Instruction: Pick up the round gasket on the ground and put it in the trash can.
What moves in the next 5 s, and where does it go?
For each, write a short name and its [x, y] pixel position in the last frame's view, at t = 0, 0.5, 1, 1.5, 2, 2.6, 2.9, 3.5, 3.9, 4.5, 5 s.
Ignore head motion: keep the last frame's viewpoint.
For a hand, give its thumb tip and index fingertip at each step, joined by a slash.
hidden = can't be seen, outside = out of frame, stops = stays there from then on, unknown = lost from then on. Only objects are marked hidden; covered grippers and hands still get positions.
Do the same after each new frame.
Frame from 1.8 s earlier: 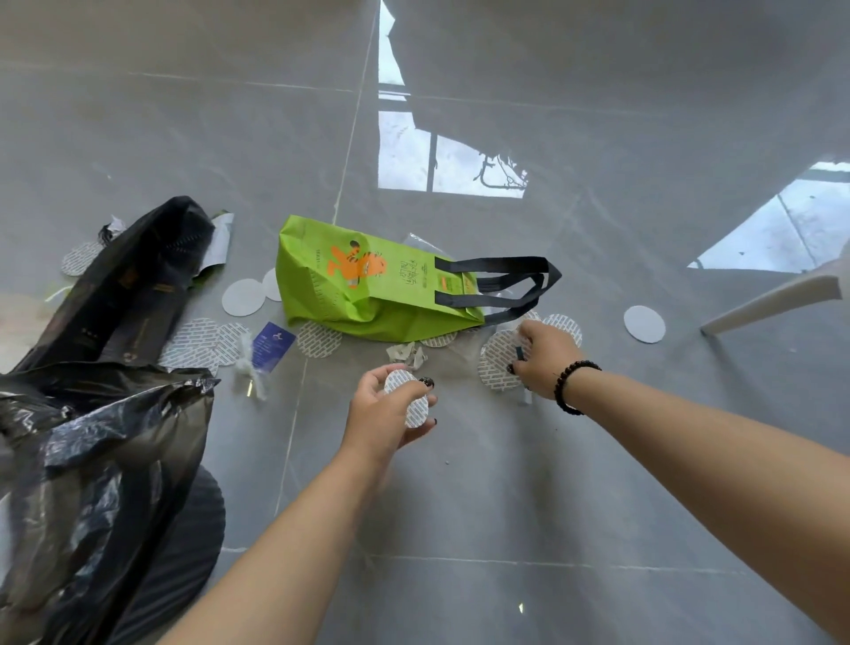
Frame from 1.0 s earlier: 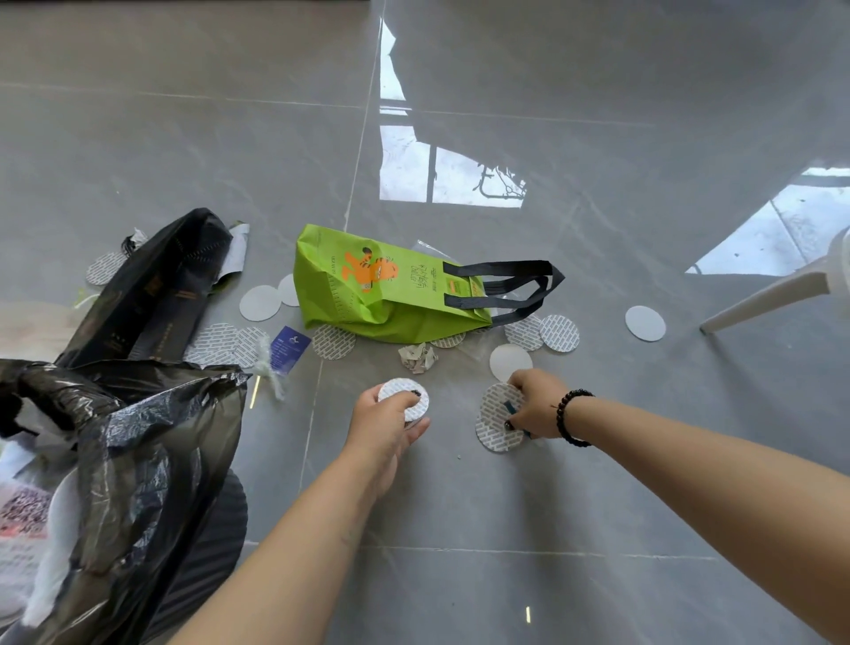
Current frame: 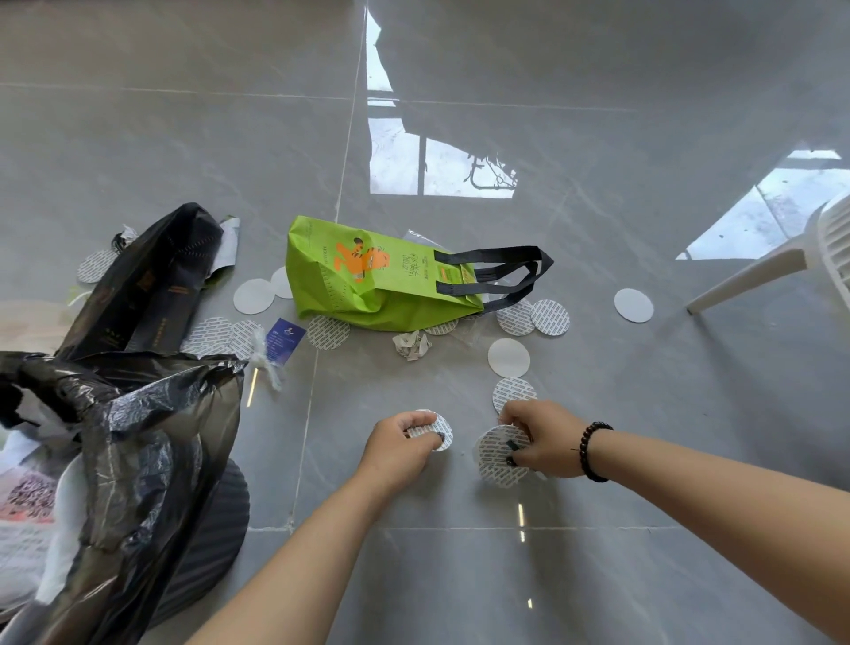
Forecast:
printed round gasket: [429, 431] [447, 449] [459, 448] [441, 430] [439, 441] [429, 427] [426, 422] [440, 404] [436, 400] [368, 438] hidden
printed round gaskets with blue strip: [503, 453] [509, 415] [479, 432] [447, 423] [446, 425] [432, 417] [428, 414] [442, 395] [439, 390] [390, 402] outside
white round gasket: [471, 422] [453, 422] hidden hidden hidden hidden hidden hidden hidden hidden hidden
printed round gasket: [514, 395] [514, 395] [514, 395] [509, 403] [456, 449] [440, 439] [438, 429] hidden hidden hidden hidden
white round gasket: [509, 358] [509, 358] [509, 358] [509, 358] [509, 358] [500, 356] [491, 369] [466, 405] [462, 410] [317, 574] hidden
printed round gasket: [550, 317] [550, 317] [550, 317] [550, 317] [550, 317] [550, 317] [550, 317] [557, 331] [566, 359] [426, 343] outside
printed round gasket: hidden hidden hidden hidden hidden [556, 330] [556, 330] [575, 361] [588, 382] [561, 449] [561, 449]
left hand: [438, 434]/[440, 418] [445, 421]/[450, 413] [465, 434]/[464, 429] [430, 427]/[442, 406] [451, 426]/[452, 418] [428, 424]/[440, 407] [431, 416]/[437, 403] [451, 411]/[453, 390] [446, 406]/[447, 385] [399, 419]/[363, 342] outside
right hand: [509, 455]/[504, 433] [513, 423]/[508, 399] [481, 443]/[491, 422] [523, 409]/[521, 385] [470, 438]/[470, 430] [502, 372]/[512, 348] [499, 376]/[504, 357] [549, 327]/[572, 311] [560, 379]/[588, 356] [467, 290]/[434, 273] [102, 464]/outside

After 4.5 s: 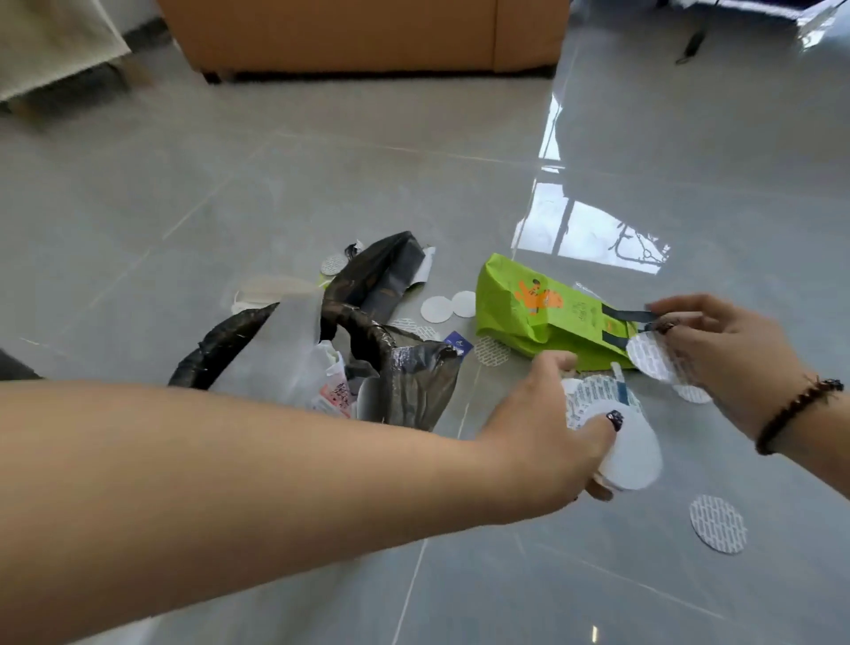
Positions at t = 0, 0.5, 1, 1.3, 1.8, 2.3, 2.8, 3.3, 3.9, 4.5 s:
printed round gasket: [598, 412] [137, 432] [232, 442] [227, 442] [227, 442] hidden hidden hidden hidden hidden
printed round gaskets with blue strip: [606, 396] [198, 416] [264, 441] [262, 434] [262, 434] hidden hidden hidden hidden hidden
white round gasket: [624, 450] [200, 438] hidden hidden hidden hidden hidden hidden hidden hidden
printed round gasket: [652, 356] [335, 402] [288, 453] [307, 439] [307, 439] hidden hidden hidden hidden hidden
printed round gasket: [719, 524] [719, 524] [719, 524] [719, 524] [719, 524] [719, 524] [724, 513] [750, 419] [676, 384] [728, 377]
printed round gasket: [693, 391] [693, 391] [693, 391] [693, 391] [693, 391] [693, 391] [693, 391] [693, 391] [657, 388] [717, 380]
printed round gaskets: [595, 372] [595, 372] [595, 372] [595, 372] [595, 372] [595, 372] [595, 372] [595, 372] [595, 372] [625, 354]
left hand: [612, 410]/[583, 350] [228, 426]/[213, 386] [212, 456]/[247, 442] [203, 430]/[253, 391] [266, 405]/[294, 400] [624, 439]/[627, 439] [662, 489]/[696, 507] [669, 450]/[696, 454] [650, 412]/[668, 409] [601, 413]/[605, 378]
right hand: [665, 334]/[643, 312] [419, 377]/[380, 354] [321, 437]/[314, 443] [317, 407]/[301, 413] [377, 394]/[356, 373] [727, 435]/[721, 423] [704, 516]/[720, 485] [733, 417]/[755, 409] [679, 389]/[683, 384] [723, 387]/[736, 382]

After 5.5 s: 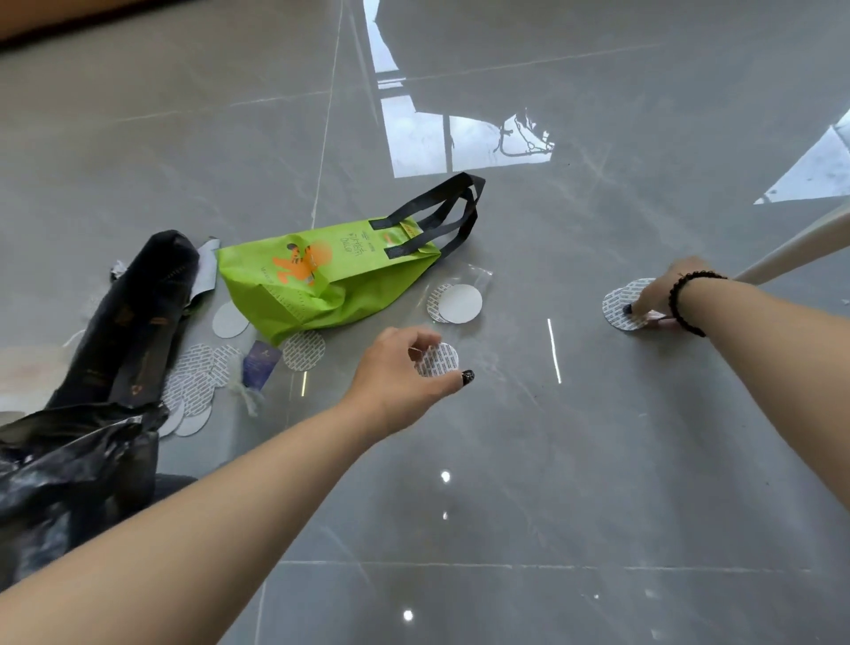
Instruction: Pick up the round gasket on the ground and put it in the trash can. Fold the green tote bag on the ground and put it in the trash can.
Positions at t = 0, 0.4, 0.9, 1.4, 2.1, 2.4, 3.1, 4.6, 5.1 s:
printed round gasket: [627, 307] [556, 303] [262, 427] outside outside outside outside hidden hidden
printed round gasket: [643, 298] [577, 289] [295, 373] outside outside outside outside hidden hidden
white round gasket: [651, 306] hidden hidden hidden outside outside stops
printed round gaskets: [437, 360] [368, 425] outside outside outside outside outside hidden hidden
crumpled paper ball: [390, 452] [400, 494] [400, 494] [400, 494] [400, 494] [400, 494] [400, 494] outside outside
ribbed trash can with black liner: [73, 485] [73, 485] [73, 485] [73, 485] [73, 485] [73, 485] [73, 485] outside outside
left hand: [469, 373]/[444, 343] [416, 434]/[379, 391] outside/[41, 446] outside outside outside outside outside outside
right hand: [631, 313]/[647, 309] [553, 302]/[566, 295] [279, 409]/[264, 389] outside outside outside outside outside outside

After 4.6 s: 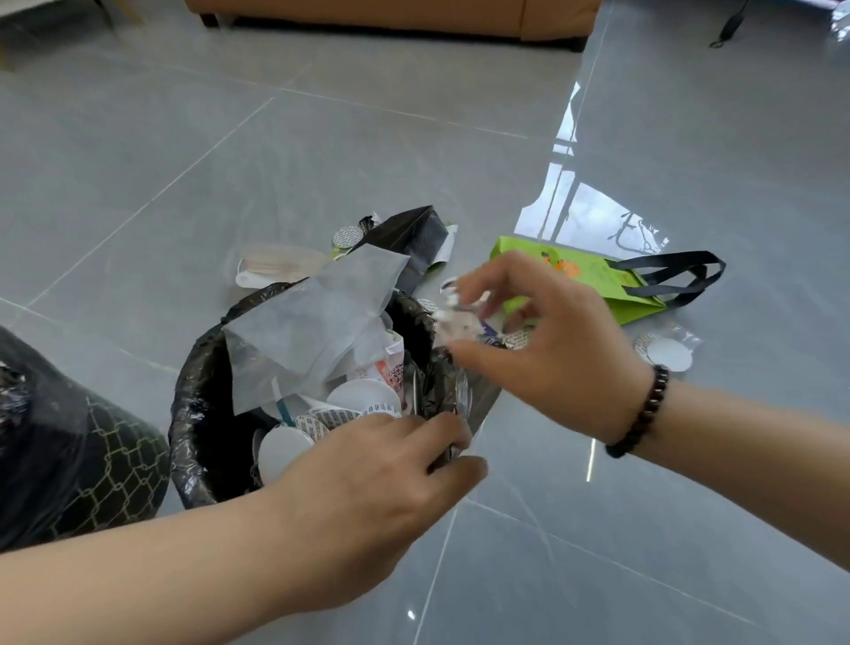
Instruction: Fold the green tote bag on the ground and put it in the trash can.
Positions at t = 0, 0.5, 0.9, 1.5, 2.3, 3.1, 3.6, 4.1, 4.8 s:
green tote bag with black handles: [584, 277] [584, 277] [584, 277] [566, 292] [502, 297] [471, 304] [488, 311] [483, 347] [498, 333]
crumpled paper ball: [456, 323] [220, 260] stops
ribbed trash can with black liner: [325, 406] [299, 387] [202, 331] [172, 326] stops
left hand: [405, 497]/[469, 468] [370, 478]/[393, 475] [267, 388]/[276, 399] [278, 311]/[290, 307] [504, 451]/[453, 279] [453, 377]/[432, 367] [457, 384]/[430, 357] [457, 376]/[494, 374] [464, 424]/[510, 330]
right hand: [441, 341]/[459, 305] [467, 268]/[472, 297] [584, 339]/[578, 334] [524, 293]/[530, 271] [546, 366]/[517, 378] [531, 334]/[494, 325] [526, 389]/[493, 340] [534, 398]/[541, 293] [527, 395]/[531, 387]

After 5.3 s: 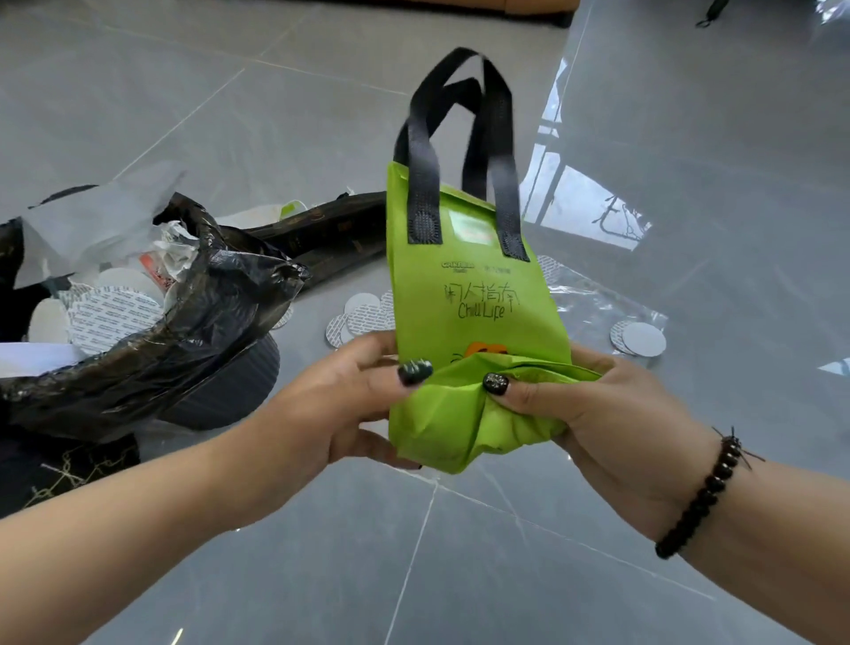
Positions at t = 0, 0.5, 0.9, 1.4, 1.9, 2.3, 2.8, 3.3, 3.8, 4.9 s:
green tote bag with black handles: [475, 319] [450, 323] [492, 339] [459, 392] [467, 349] [453, 357] [449, 395] [469, 357] [435, 363] [439, 397]
left hand: [447, 394]/[455, 356] [428, 397]/[440, 314] [424, 371]/[467, 361] [463, 360]/[493, 346] [475, 414]/[475, 325] [443, 423]/[443, 335] [436, 393]/[485, 358] [405, 344]/[455, 329] [432, 379]/[434, 363] [413, 430]/[448, 371]
right hand: [502, 410]/[479, 351] [515, 403]/[540, 255] [496, 403]/[544, 295] [503, 423]/[540, 386] [481, 379]/[497, 355] [504, 375]/[517, 356] [484, 408]/[476, 379] [487, 385]/[488, 394] [447, 360]/[451, 353] [470, 438]/[439, 372]

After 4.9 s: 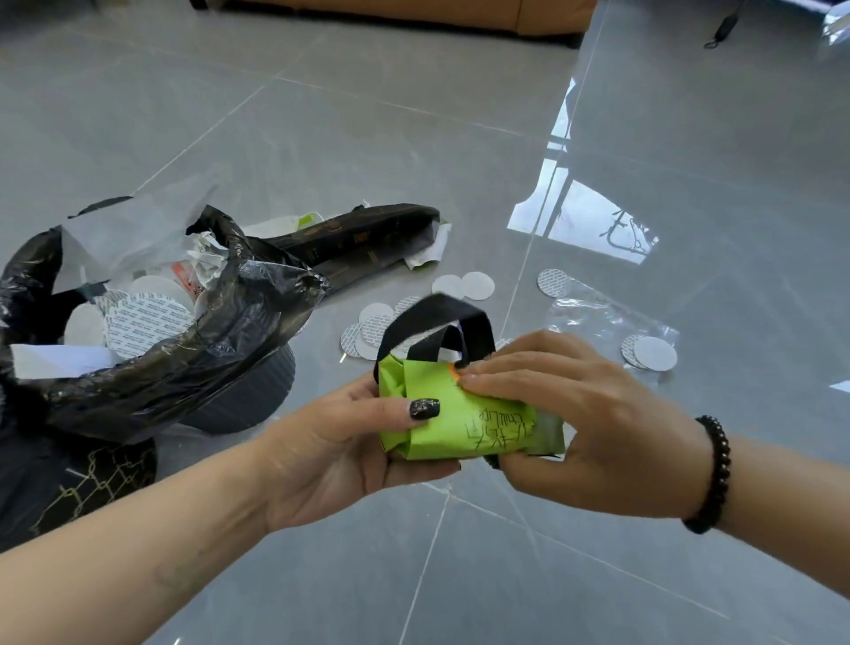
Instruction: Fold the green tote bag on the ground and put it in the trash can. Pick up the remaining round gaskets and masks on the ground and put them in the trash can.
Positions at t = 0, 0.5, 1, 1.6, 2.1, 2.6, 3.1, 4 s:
green tote bag with black handles: [458, 406] [446, 405] [357, 345] [69, 291] [154, 337] [119, 301] [120, 303] hidden
left hand: [444, 436]/[470, 381] [433, 424]/[443, 372] [235, 308]/[258, 298] [134, 386]/[143, 364] [125, 381]/[144, 366] [122, 384]/[136, 361] [354, 413]/[364, 379] [508, 341]/[515, 329]
right hand: [492, 446]/[461, 382] [490, 440]/[467, 293] [351, 344]/[338, 290] outside/[4, 236] [98, 296]/[127, 280] [90, 264]/[92, 245] [399, 228]/[394, 231] [639, 360]/[640, 331]

